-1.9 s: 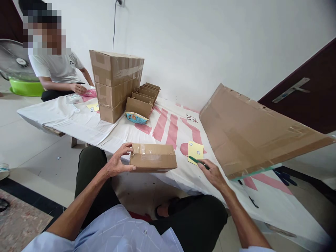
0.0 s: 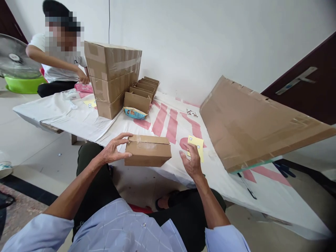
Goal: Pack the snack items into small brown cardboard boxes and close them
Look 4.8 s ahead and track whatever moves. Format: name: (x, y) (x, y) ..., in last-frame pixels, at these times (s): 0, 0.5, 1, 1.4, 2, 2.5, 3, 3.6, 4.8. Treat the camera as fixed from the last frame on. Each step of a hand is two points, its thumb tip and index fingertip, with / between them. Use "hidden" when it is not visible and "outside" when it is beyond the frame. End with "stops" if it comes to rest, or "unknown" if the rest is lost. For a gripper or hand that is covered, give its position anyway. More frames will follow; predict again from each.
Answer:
green utility knife: (195, 160) (196, 168) stops
left hand: (133, 154)/(131, 147) (131, 159)/(135, 138) (133, 157)/(135, 136) (134, 153)/(138, 140) (141, 142)/(140, 141) (141, 139)/(141, 139) (139, 140)/(139, 143) (144, 139)/(143, 143) (153, 149)/(153, 142)
right hand: (181, 151)/(181, 145) (159, 141)/(156, 138) (155, 134)/(152, 136) (151, 144)/(149, 144) (157, 144)/(154, 141) (163, 142)/(159, 143) (160, 144)/(157, 144) (158, 146)/(154, 145) (153, 145)/(152, 141)

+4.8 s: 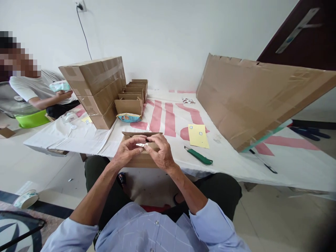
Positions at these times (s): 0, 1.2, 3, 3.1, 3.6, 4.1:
left hand: (145, 148)/(145, 142) (142, 152)/(143, 149) (140, 153)/(142, 152) (139, 152)/(141, 149) (130, 148)/(128, 139) (131, 152)/(128, 144)
right hand: (146, 144)/(144, 141) (210, 141)/(209, 144) (218, 140)/(219, 140) (218, 139)/(217, 139) (215, 127)/(212, 129) (153, 148)/(150, 146)

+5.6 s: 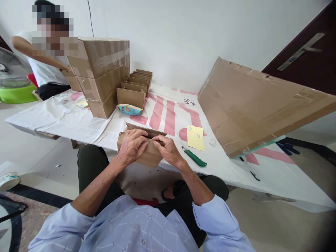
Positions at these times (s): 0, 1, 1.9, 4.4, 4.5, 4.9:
crumpled piece of clear tape: (149, 140) (141, 133) (193, 136) hidden hidden (211, 143)
left hand: (147, 140)/(147, 144) (135, 132)/(134, 138) (143, 146)/(141, 141) (121, 129)/(122, 129) (121, 129)/(123, 129) (126, 133)/(128, 134)
right hand: (153, 141)/(150, 143) (145, 140)/(145, 135) (193, 136)/(192, 138) unknown

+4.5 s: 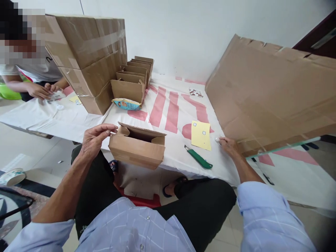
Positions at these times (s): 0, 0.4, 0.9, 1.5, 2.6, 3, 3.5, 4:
purple soft packet: hidden hidden hidden (141, 149) (141, 149) (142, 147) (143, 148) (147, 143)
left hand: (112, 130)/(115, 129) (116, 135)/(120, 135) (119, 136)/(126, 132) (136, 151)/(134, 145) (118, 165)/(120, 137) (126, 164)/(124, 135) (129, 163)/(126, 134) (131, 158)/(127, 129)

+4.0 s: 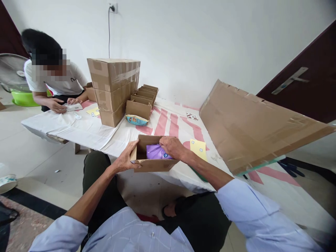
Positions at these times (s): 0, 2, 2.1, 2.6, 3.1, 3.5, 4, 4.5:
small brown cardboard box: (154, 155) (161, 132) (161, 132) (161, 132) (161, 132) (161, 132) (161, 132) (156, 130)
purple soft packet: (158, 152) (154, 145) (153, 147) (150, 151) (156, 141) (159, 132) (152, 132) (119, 132)
left hand: (141, 166)/(139, 139) (147, 139)/(147, 134) (146, 141)/(147, 137) (143, 145)/(145, 145) (146, 136)/(149, 132) (149, 126)/(151, 120) (153, 139)/(149, 124) (121, 138)/(114, 129)
right hand: (162, 145)/(161, 147) (165, 143)/(156, 141) (163, 144)/(155, 144) (162, 148)/(153, 151) (171, 142)/(162, 134) (174, 133)/(167, 123) (165, 137)/(165, 122) (168, 132)/(166, 130)

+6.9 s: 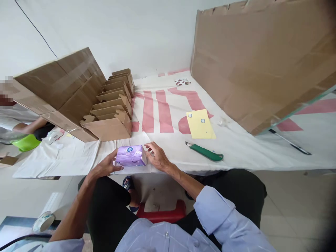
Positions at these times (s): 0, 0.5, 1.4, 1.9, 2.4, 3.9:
small brown cardboard box: (108, 124) (111, 123) (144, 125) (153, 120) (151, 119) (159, 128)
purple soft packet: (131, 155) (131, 152) (124, 153) stops
left hand: (124, 167)/(125, 151) (110, 125)/(108, 117) (154, 127)/(154, 128) unknown
right hand: (145, 153)/(142, 147) (140, 158)/(139, 149) (152, 128)/(159, 113) (162, 113)/(161, 117) (175, 127)/(176, 126) (156, 127)/(160, 130)

